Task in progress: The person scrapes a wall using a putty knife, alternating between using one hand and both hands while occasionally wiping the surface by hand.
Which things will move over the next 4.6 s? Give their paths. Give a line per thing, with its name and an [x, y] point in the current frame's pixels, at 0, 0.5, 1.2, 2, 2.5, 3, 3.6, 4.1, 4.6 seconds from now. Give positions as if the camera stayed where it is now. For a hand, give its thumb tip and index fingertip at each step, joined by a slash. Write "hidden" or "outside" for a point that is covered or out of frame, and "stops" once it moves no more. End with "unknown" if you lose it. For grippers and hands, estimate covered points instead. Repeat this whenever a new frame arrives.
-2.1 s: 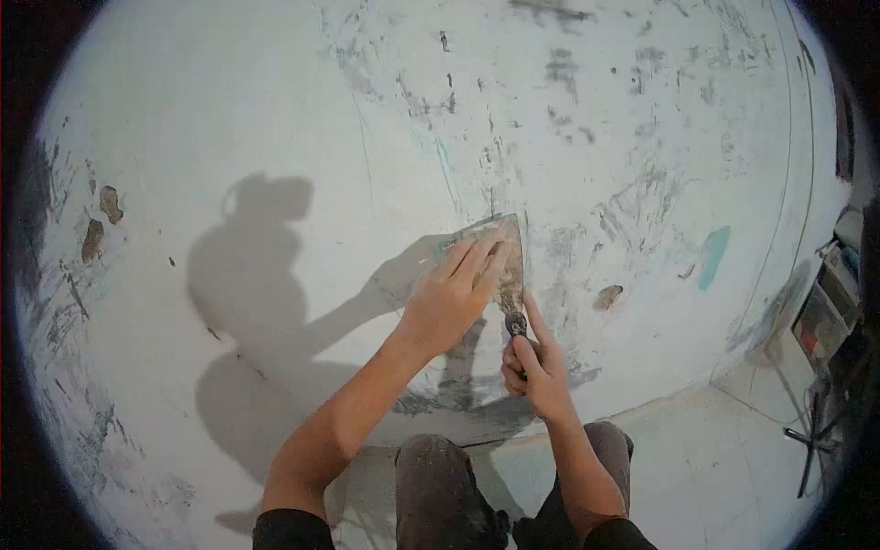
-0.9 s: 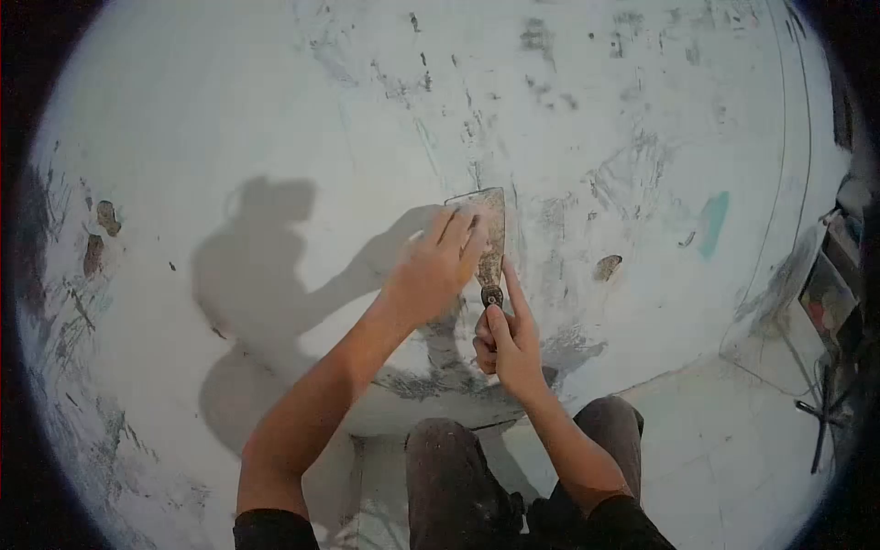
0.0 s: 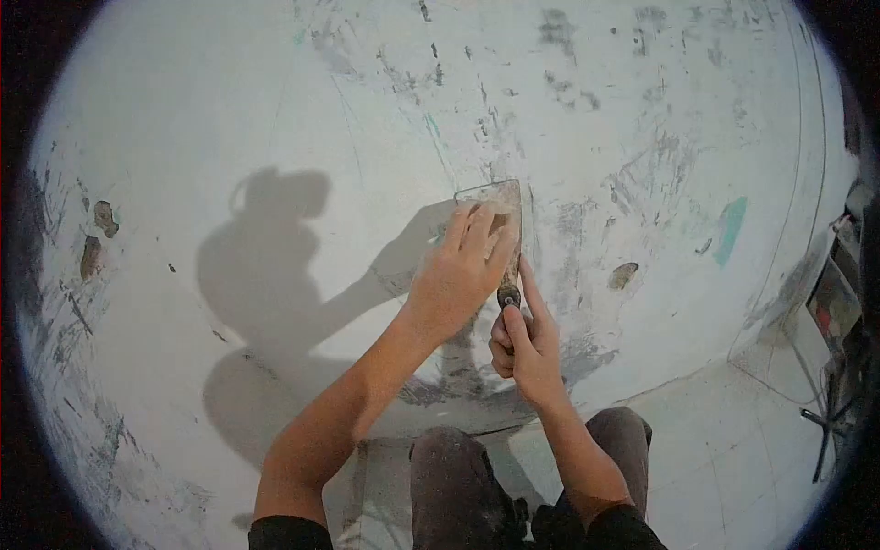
metal putty knife with black handle: [502, 257] [514, 256] [501, 266] [499, 263] [489, 241] [500, 258] [493, 245] [499, 220] [491, 237]
left hand: [485, 257]/[509, 215] [483, 246]/[506, 200] [499, 261]/[514, 206] [498, 256]/[517, 197] [493, 231]/[507, 172] [502, 251]/[517, 194] [493, 236]/[509, 181] [496, 212]/[511, 145] [490, 230]/[501, 167]
right hand: [508, 310]/[519, 263] [521, 316]/[533, 259] [511, 307]/[516, 269] [508, 307]/[513, 264] [498, 281]/[503, 242] [511, 301]/[515, 261] [503, 288]/[511, 245] [510, 267]/[515, 221] [499, 277]/[508, 236]

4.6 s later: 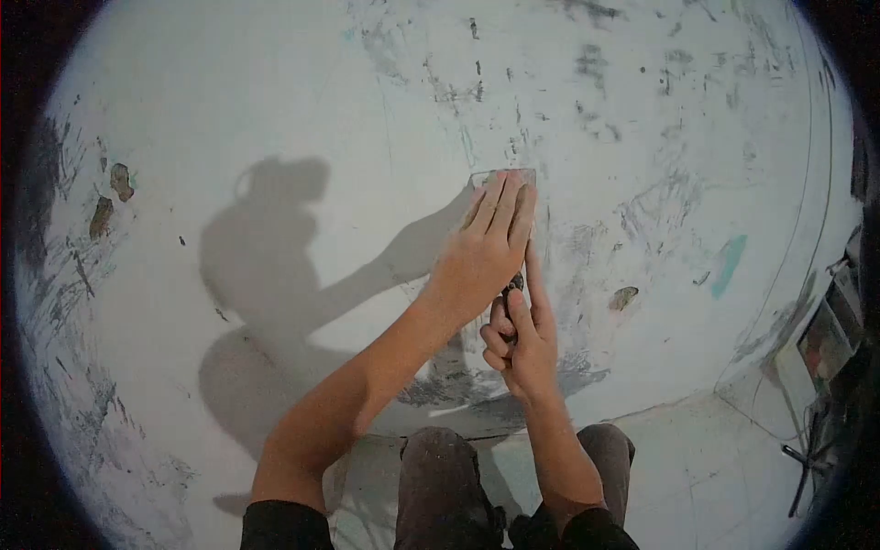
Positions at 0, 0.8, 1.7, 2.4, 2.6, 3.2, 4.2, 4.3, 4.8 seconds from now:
metal putty knife with black handle: [510, 249] [508, 223] [505, 227] [505, 222] [502, 213] [507, 210] [497, 305] [483, 286] [477, 288]
left hand: [509, 242]/[527, 186] [504, 211]/[521, 153] [501, 206]/[518, 152] [503, 198]/[520, 143] [506, 197]/[517, 141] [504, 190]/[518, 129] [503, 290]/[490, 311] [486, 264]/[475, 291] [480, 266]/[469, 285]
right hand: [515, 287]/[525, 250] [513, 262]/[522, 222] unknown

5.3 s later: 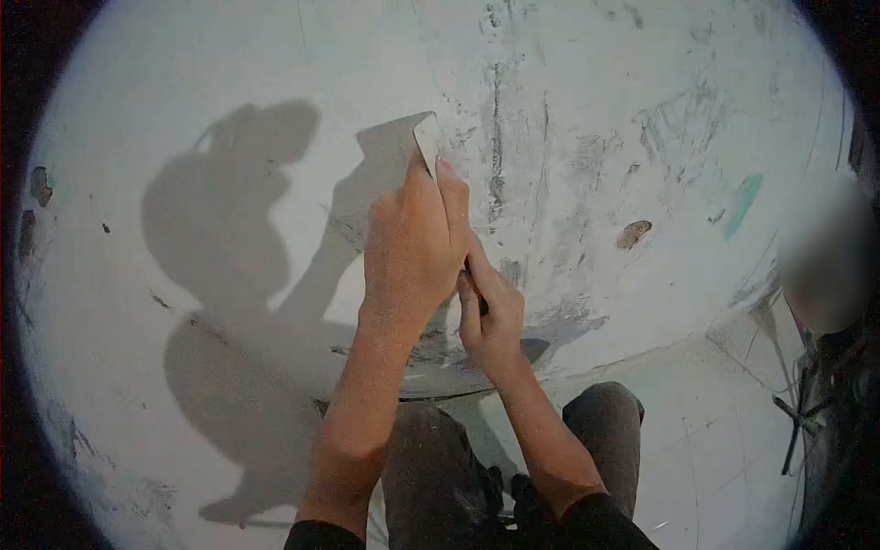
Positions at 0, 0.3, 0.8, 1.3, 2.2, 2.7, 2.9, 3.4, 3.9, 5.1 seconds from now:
metal putty knife with black handle: [448, 206] [452, 185] [343, 23] [416, 180] [431, 151] [413, 104] [485, 243] [501, 225] [497, 206] [497, 215]
left hand: [454, 168]/[440, 174] [451, 139]/[445, 161] [355, 1]/outside [408, 115]/[414, 148] [428, 87]/[415, 111] outside/[393, 44] [457, 179]/[472, 203] [468, 167]/[493, 191] [464, 147]/[488, 178] [461, 150]/[482, 190]
right hand: [465, 272]/[465, 226] [471, 255]/[471, 199] [388, 145]/[382, 30] [443, 279]/[444, 196] [449, 225]/[450, 166] [444, 210]/[486, 78] [493, 309]/[490, 241] [503, 282]/[522, 220] [499, 274]/[521, 209] [495, 269]/[525, 204]

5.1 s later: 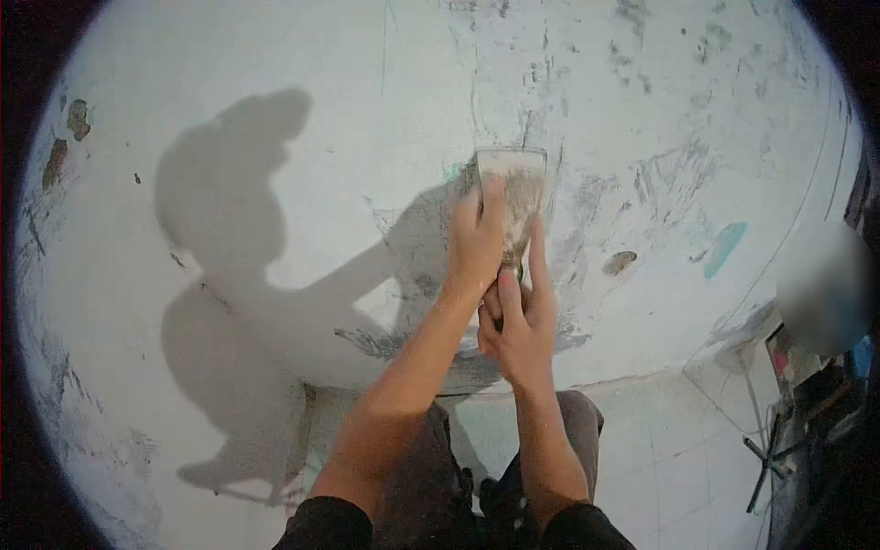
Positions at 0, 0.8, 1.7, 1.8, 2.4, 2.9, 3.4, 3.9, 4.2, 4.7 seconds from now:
metal putty knife with black handle: [513, 228] [519, 210] [517, 195] [517, 211] [516, 187] [515, 173] [509, 367] [517, 365] [514, 368] [523, 282]
left hand: [494, 174]/[502, 207] [502, 153]/[507, 187] [503, 140]/[506, 175] [498, 145]/[503, 177] [495, 119]/[501, 165] [499, 107]/[501, 150] [493, 338]/[497, 337] [497, 361]/[504, 345] [515, 374]/[512, 345] [505, 314]/[523, 294]
right hand: [508, 269]/[535, 223] [513, 249]/[539, 203] [511, 242]/[537, 192] [509, 251]/[537, 201] [511, 229]/[536, 180] [506, 211]/[540, 163] [518, 395]/[540, 354] [513, 396]/[524, 363] [504, 398]/[517, 366] [538, 247]/[539, 248]

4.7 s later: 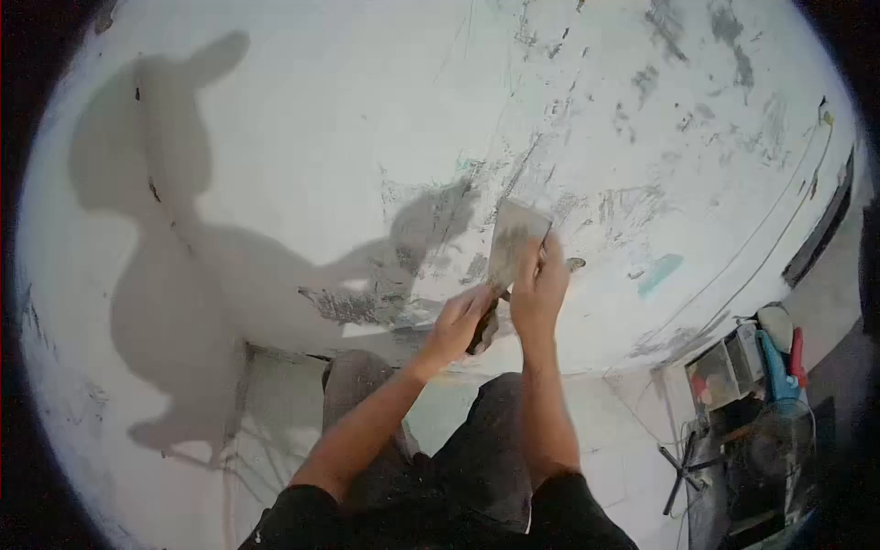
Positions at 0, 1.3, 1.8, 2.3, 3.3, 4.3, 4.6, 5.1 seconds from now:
metal putty knife with black handle: [507, 264] [513, 153] [510, 165] [507, 174] [497, 247] [497, 217] stops
left hand: [489, 288]/[500, 275] [494, 163]/[498, 200] [494, 173]/[499, 210] [493, 190]/[500, 220] [484, 256]/[493, 282] [485, 249]/[492, 278] stops
right hand: [529, 239]/[525, 240] [501, 74]/[525, 71] [502, 86]/[532, 87] [491, 104]/[515, 98] [504, 210]/[508, 208] [498, 188]/[497, 181] stops

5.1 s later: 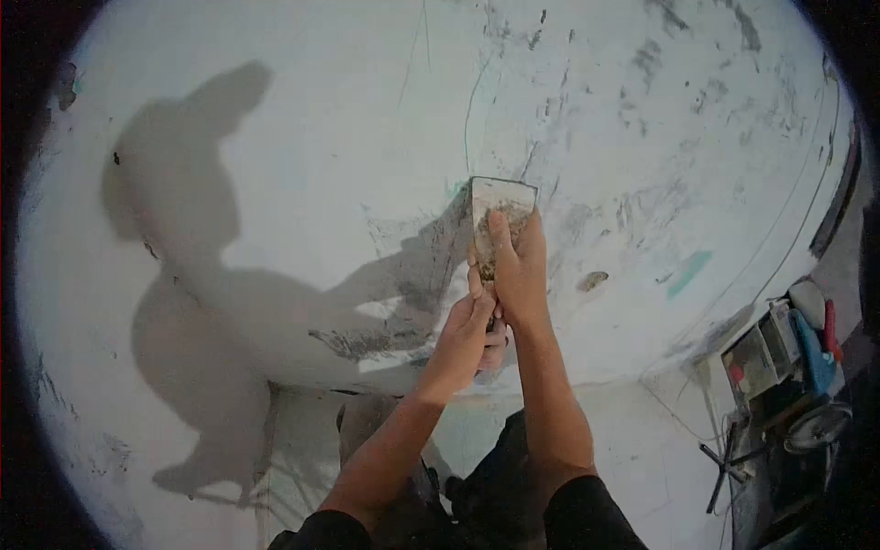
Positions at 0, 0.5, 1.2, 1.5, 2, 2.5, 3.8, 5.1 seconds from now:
metal putty knife with black handle: [496, 249] [500, 244] [500, 235] [494, 222] [497, 209] [465, 321] [513, 243] [516, 242]
left hand: [483, 286]/[495, 314] [489, 282]/[497, 310] [491, 265]/[503, 290] [483, 252]/[499, 285] [486, 240]/[496, 279] [463, 346]/[472, 343] [499, 241]/[537, 191] [500, 234]/[536, 183]
right hand: [495, 218]/[497, 207] [497, 208]/[497, 198] [499, 191]/[506, 180] [495, 178]/[495, 170] [501, 164]/[506, 156] [473, 358]/[471, 333] [515, 291]/[520, 247] [512, 301]/[518, 247]

